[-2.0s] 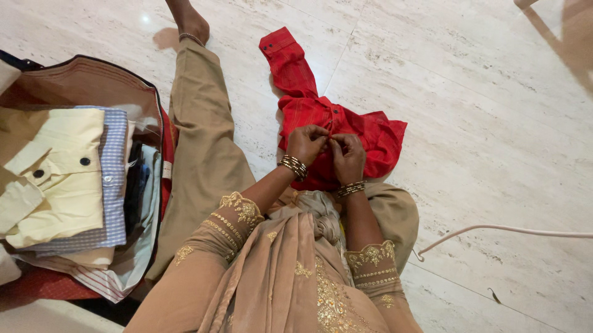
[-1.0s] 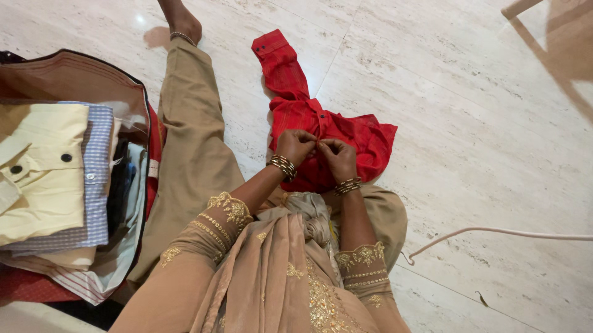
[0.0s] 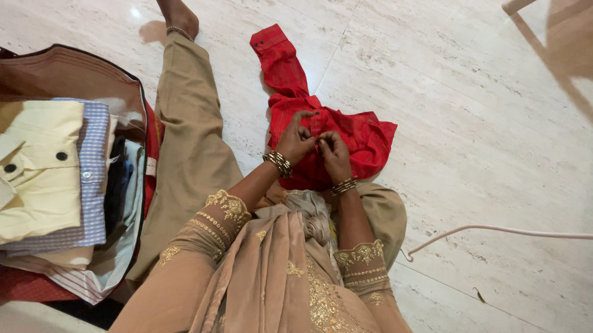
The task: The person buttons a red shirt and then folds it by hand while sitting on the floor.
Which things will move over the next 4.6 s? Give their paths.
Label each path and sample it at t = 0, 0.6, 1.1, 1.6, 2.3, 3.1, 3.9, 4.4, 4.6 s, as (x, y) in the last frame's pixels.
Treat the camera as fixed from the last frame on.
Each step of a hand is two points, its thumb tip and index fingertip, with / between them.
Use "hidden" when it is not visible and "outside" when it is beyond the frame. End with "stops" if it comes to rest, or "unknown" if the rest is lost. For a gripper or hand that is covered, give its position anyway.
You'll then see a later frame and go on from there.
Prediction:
red long-sleeved shirt: (317, 120) (310, 123) (306, 123) (313, 126) (304, 115) (301, 113) (300, 113) (300, 115) (301, 118)
left hand: (314, 139)/(311, 118) (304, 109)/(301, 87) (298, 142)/(294, 135) (309, 131)/(310, 122) (309, 132)/(317, 126) (316, 137)/(318, 129) (318, 137)/(317, 125) (319, 139)/(319, 126) (320, 139)/(322, 131)
right hand: (320, 140)/(319, 138) (337, 136)/(335, 133) (346, 132)/(344, 132) (339, 136)/(336, 134) (326, 141)/(323, 139) (322, 142)/(325, 139) (328, 137)/(329, 138) stops

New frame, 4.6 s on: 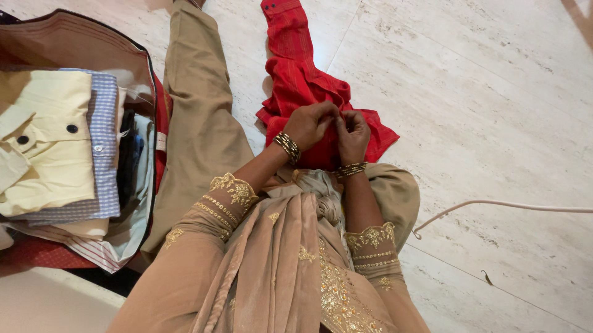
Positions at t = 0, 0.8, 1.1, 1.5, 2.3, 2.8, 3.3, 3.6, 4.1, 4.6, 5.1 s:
red long-sleeved shirt: (311, 93) (313, 92) (312, 91) (311, 91) (314, 94) (314, 90) (314, 90) (313, 87) (308, 87) (318, 105) (313, 105)
left hand: (331, 116)/(334, 108) (326, 115)/(328, 109) (326, 115)/(327, 109) (327, 115)/(326, 110) (326, 116)/(324, 113) (323, 115)/(322, 107) (323, 113)/(320, 107) (322, 114)/(318, 105) (327, 118)/(327, 107) (312, 79)/(308, 73) (308, 69)/(305, 61)
right hand: (336, 116)/(339, 116) (333, 121)/(333, 117) (333, 120)/(333, 118) (334, 117)/(333, 116) (331, 121)/(334, 119) (329, 120)/(332, 118) (327, 121)/(331, 119) (328, 121)/(330, 116) (332, 122)/(334, 117) (350, 114)/(348, 115) (357, 129)/(361, 111)

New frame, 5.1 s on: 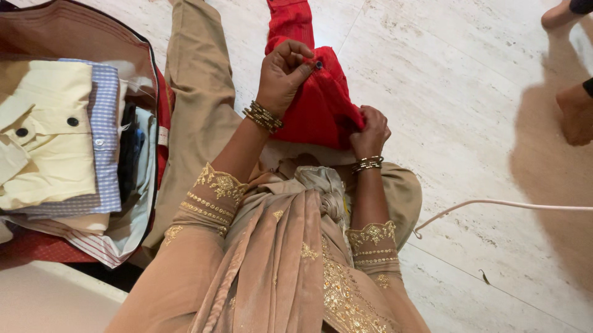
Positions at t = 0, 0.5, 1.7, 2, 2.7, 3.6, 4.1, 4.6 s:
red long-sleeved shirt: (315, 100) (327, 109) (317, 120) (306, 89) (306, 88) (299, 93) (303, 105) (305, 114)
left hand: (312, 63)/(309, 54) (330, 73)/(330, 47) (329, 106)/(336, 101) (336, 112)/(340, 112) (337, 110)/(343, 111) (326, 116)/(331, 80) (309, 98)/(318, 93) (309, 89)/(316, 84)
right hand: (359, 125)/(363, 107) (392, 108)/(376, 97) (383, 108)/(396, 98) (363, 107)/(373, 96) (356, 113)/(378, 96) (334, 122)/(341, 124) (336, 120)/(339, 118) (355, 109)/(350, 115)

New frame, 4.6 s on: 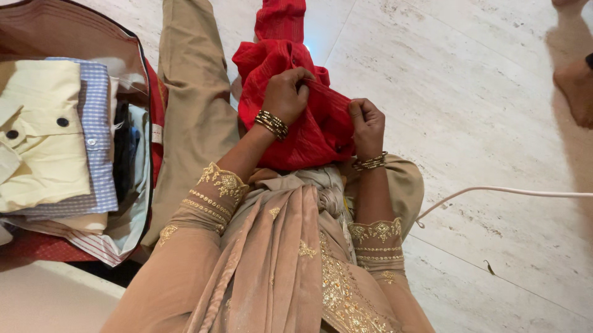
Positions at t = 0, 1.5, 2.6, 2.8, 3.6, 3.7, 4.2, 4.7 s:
red long-sleeved shirt: (301, 109) (283, 91) stops
left hand: (304, 84)/(311, 78) (319, 97)/(316, 82) (326, 106)/(325, 102) stops
right hand: (352, 102)/(348, 108) (334, 112)/(334, 111) (335, 108)/(336, 107) (335, 108)/(336, 107) (332, 111)/(331, 109) stops

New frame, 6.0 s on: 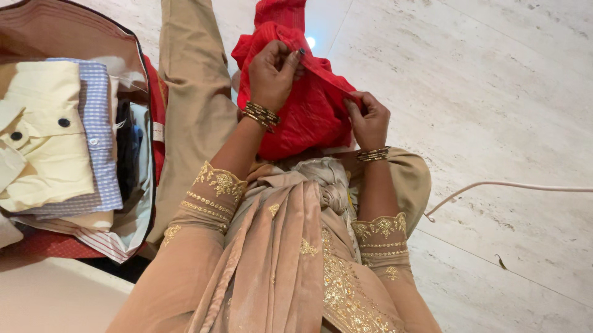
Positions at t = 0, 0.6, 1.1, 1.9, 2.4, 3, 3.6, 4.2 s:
red long-sleeved shirt: (298, 96) (297, 95) (298, 87) (297, 88) (291, 88) stops
left hand: (300, 53)/(295, 59) (287, 48)/(282, 52) (325, 110)/(313, 76) (317, 90)/(312, 80) (335, 114)/(334, 91) (338, 116)/(332, 100) (339, 108)/(336, 95) (337, 104)/(331, 95)
right hand: (349, 99)/(350, 97) (367, 92)/(371, 95) (380, 89)/(381, 94) (354, 95)/(359, 89) (341, 102)/(340, 97) (344, 99)/(343, 100) (354, 96)/(352, 91) (349, 100)/(351, 99)

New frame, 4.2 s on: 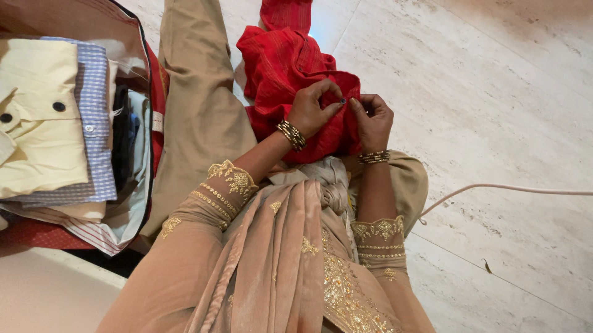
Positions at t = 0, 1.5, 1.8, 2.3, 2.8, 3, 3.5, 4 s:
red long-sleeved shirt: (295, 83) (293, 81) (292, 80) (291, 83) (302, 92) (303, 96) (303, 103) (299, 94)
left hand: (341, 105)/(336, 95) (334, 101)/(332, 97) (334, 100)/(333, 94) (336, 103)/(331, 91) (322, 78)/(315, 62) (323, 79)/(319, 66) (321, 76)/(321, 69) (341, 122)/(327, 106)
right hand: (352, 101)/(354, 100) (346, 102)/(341, 102) (340, 106)/(341, 104) (342, 106)/(343, 105) (354, 105)/(353, 104) (369, 99)/(368, 98) (342, 124)/(347, 112) (359, 110)/(355, 101)

